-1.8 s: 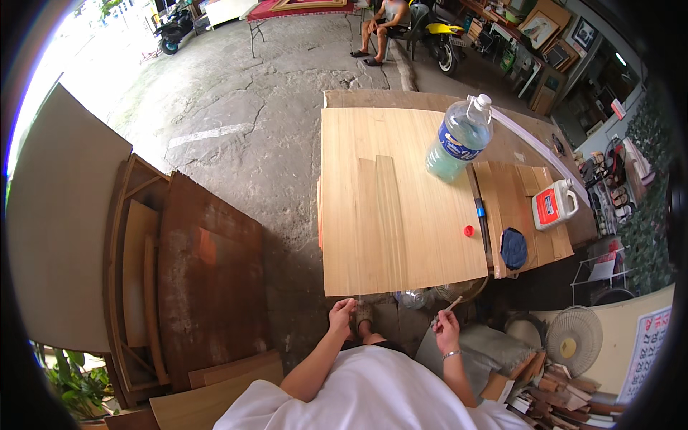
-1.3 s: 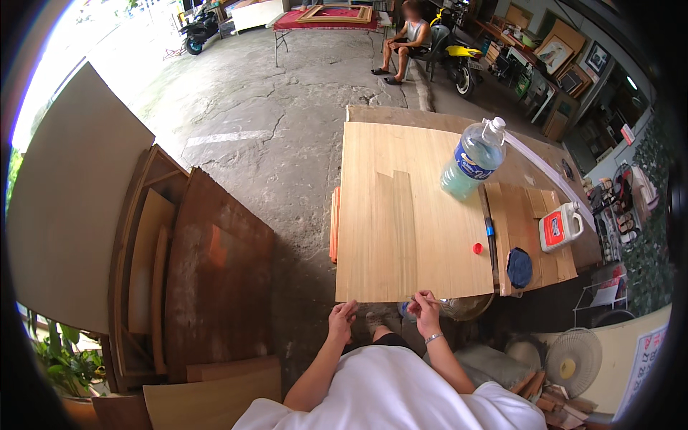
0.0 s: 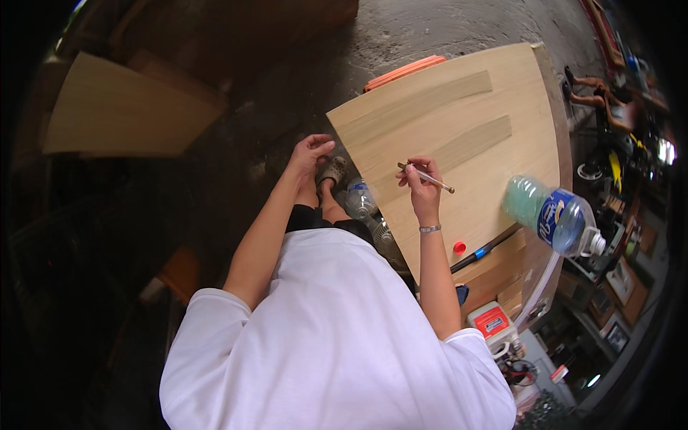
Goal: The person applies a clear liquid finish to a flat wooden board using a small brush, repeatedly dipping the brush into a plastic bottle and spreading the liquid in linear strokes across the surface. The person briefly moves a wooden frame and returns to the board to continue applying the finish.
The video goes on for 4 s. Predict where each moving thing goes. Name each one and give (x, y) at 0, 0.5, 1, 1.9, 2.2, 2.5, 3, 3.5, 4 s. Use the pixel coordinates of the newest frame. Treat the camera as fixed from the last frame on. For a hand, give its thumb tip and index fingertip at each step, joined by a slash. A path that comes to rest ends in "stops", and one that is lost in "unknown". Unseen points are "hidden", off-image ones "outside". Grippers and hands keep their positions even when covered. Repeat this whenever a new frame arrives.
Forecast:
thin metal-tipped cutter tool: (426, 177) (397, 152) (368, 131) (381, 130) (378, 133) (367, 132) (365, 138) (386, 130) (379, 142)
bunch of clear glass strips: (417, 106) (411, 108) (401, 113) (403, 115) stops
left hand: (331, 144)/(331, 140) (345, 153)/(343, 149) (346, 145)/(345, 144) (328, 161)/(328, 159) (343, 151)/(342, 150) (347, 146)/(344, 146) (350, 147)/(347, 146) (331, 162)/(329, 160) (348, 154)/(345, 153)
right hand: (410, 165)/(411, 160) (379, 145)/(380, 142) (351, 134)/(357, 132) (364, 125)/(363, 125) (360, 131)/(360, 129) (353, 134)/(356, 131) (354, 141)/(356, 139) (370, 125)/(368, 125) (362, 138)/(364, 137)

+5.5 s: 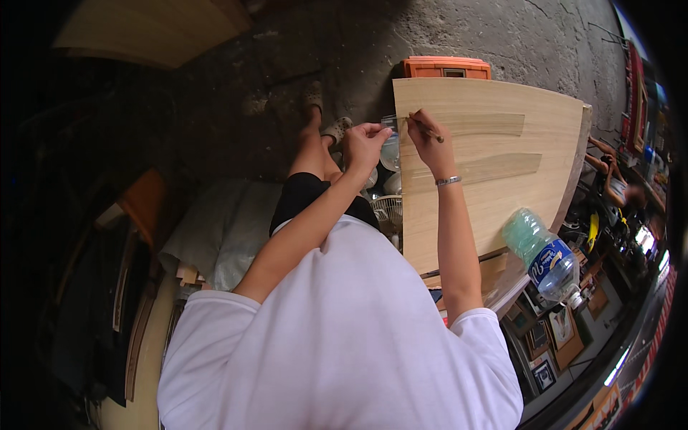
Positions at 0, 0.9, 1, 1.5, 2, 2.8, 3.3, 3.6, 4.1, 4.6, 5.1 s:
thin metal-tipped cutter tool: (426, 129) (441, 129) (442, 129) (426, 128) (434, 153) (426, 133) (421, 161) (446, 129) (422, 134) (433, 156) (439, 135)
bunch of clear glass strips: (457, 124) (463, 123) (462, 123) (455, 123) (453, 126) (451, 127) (449, 128) (457, 125) (448, 127) (444, 129) (451, 129)
stack of small glass pieces: hidden (366, 130) (366, 131) (373, 130) (380, 129) hidden hidden (366, 137) (374, 136) stops
left hand: (389, 130)/(385, 129) (370, 136)/(368, 134) (369, 137)/(368, 135) (392, 132)/(387, 129) (381, 137)/(380, 134) (389, 136)/(387, 134) (386, 139)/(383, 136) (366, 141)/(363, 138) (389, 138)/(387, 136) (384, 141)/(382, 138) (379, 142)/(377, 139)
right hand: (411, 122)/(415, 121) (427, 117)/(424, 115) (427, 117)/(424, 114) (410, 122)/(414, 120) (417, 139)/(418, 140) (412, 127)/(416, 126) (408, 150)/(411, 147) (431, 118)/(428, 117) (410, 130)/(414, 127) (417, 142)/(419, 142) (424, 123)/(423, 122)

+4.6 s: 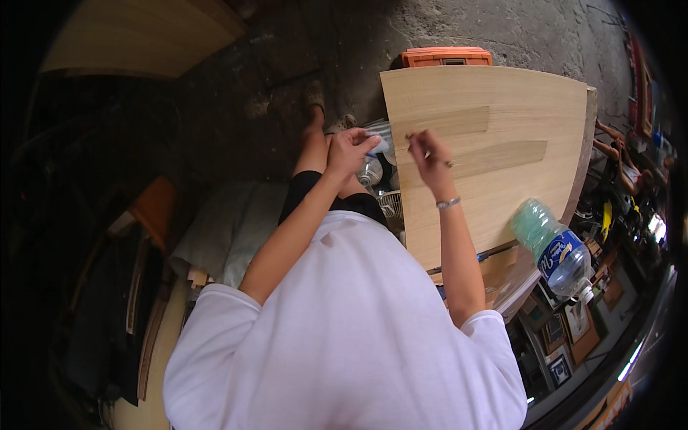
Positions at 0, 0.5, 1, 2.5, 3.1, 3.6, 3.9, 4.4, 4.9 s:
thin metal-tipped cutter tool: (429, 150) (435, 129) (421, 128) (420, 128) (440, 136) (458, 169) (454, 257) (426, 294) (434, 299)
bunch of clear glass strips: (439, 123) (446, 122) (438, 122) (432, 120) (421, 122) stops
stack of small glass pieces: (376, 133) (373, 133) hidden hidden (371, 133) (380, 132) (550, 218) (564, 245) hidden
left hand: (379, 139)/(377, 136) (374, 139)/(372, 137) (385, 135)/(385, 133) (385, 135)/(385, 131) (373, 139)/(373, 136) (381, 138)/(381, 129) (553, 219)/(549, 211) (573, 250)/(568, 243) (578, 247)/(572, 236)
right hand: (411, 137)/(414, 138) (418, 118)/(417, 117) (405, 124)/(409, 122) (406, 124)/(409, 122) (419, 129)/(417, 127) (452, 151)/(446, 149) (459, 244)/(456, 239) (435, 286)/(434, 282) (443, 291)/(442, 287)

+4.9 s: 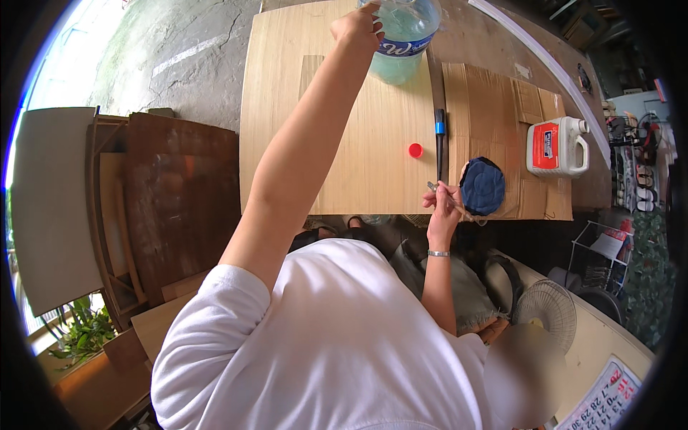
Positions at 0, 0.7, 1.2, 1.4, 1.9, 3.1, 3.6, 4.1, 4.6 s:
thin metal-tipped cutter tool: (450, 201) (454, 200) (451, 200) (437, 187) (330, 171) (292, 198) (272, 194) (275, 179) (276, 180)
left hand: (375, 3)/(372, 12) (376, 3)/(370, 9) (319, 67)/(319, 66) (259, 167)/(260, 168) (289, 215)/(290, 216) (285, 209)/(286, 209) (285, 214)/(286, 214) (289, 219)/(290, 218) (277, 224)/(279, 221)
right hand: (441, 187)/(438, 188) (446, 185)/(442, 185) (442, 184)/(438, 183) (424, 174)/(421, 174) (315, 177)/(316, 176) (288, 205)/(286, 204) (273, 203)/(271, 200) (270, 187)/(271, 187) (266, 184)/(270, 187)

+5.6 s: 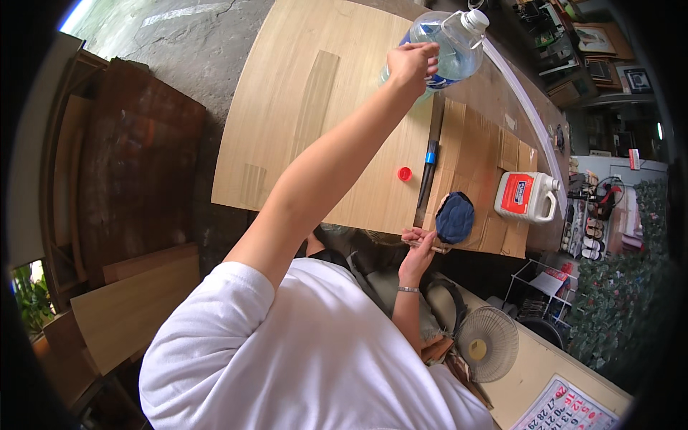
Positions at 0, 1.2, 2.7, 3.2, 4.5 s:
thin metal-tipped cutter tool: (426, 245) (269, 158) (248, 185) (258, 176) (276, 190)
bunch of clear glass strips: (253, 185) (249, 188) (252, 196) (243, 202) (252, 197)
left hand: (438, 47)/(435, 47) (257, 201)/(254, 206) (261, 200)/(260, 201) stops
right hand: (436, 233)/(416, 230) (253, 158)/(258, 156) (247, 195)/(245, 191) (252, 189)/(255, 189) (269, 197)/(268, 194)

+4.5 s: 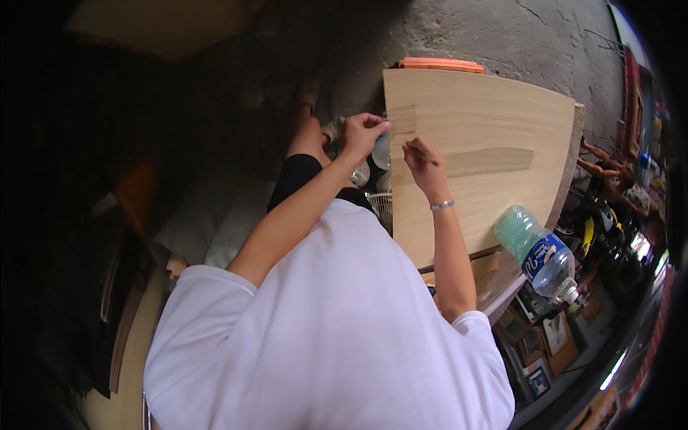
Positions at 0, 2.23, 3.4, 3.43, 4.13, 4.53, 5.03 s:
thin metal-tipped cutter tool: (421, 154) (454, 245) (421, 157) (420, 156) (411, 170) (438, 162) (431, 163)
bunch of greenish glass strips: (471, 162) (471, 162) (461, 161) (461, 161) (459, 153) (461, 159) (461, 161)
left hand: (388, 124)/(384, 123) (367, 155)/(359, 149) (390, 159)/(384, 155) (391, 159)/(386, 155) (389, 154)/(386, 150) (375, 164)/(373, 160) (376, 163)/(372, 160)
right hand: (410, 146)/(412, 142) (453, 229)/(454, 225) (404, 149)/(407, 149) (404, 149)/(407, 150) (396, 168)/(399, 167) (426, 150)/(423, 151) (415, 152)/(415, 153)

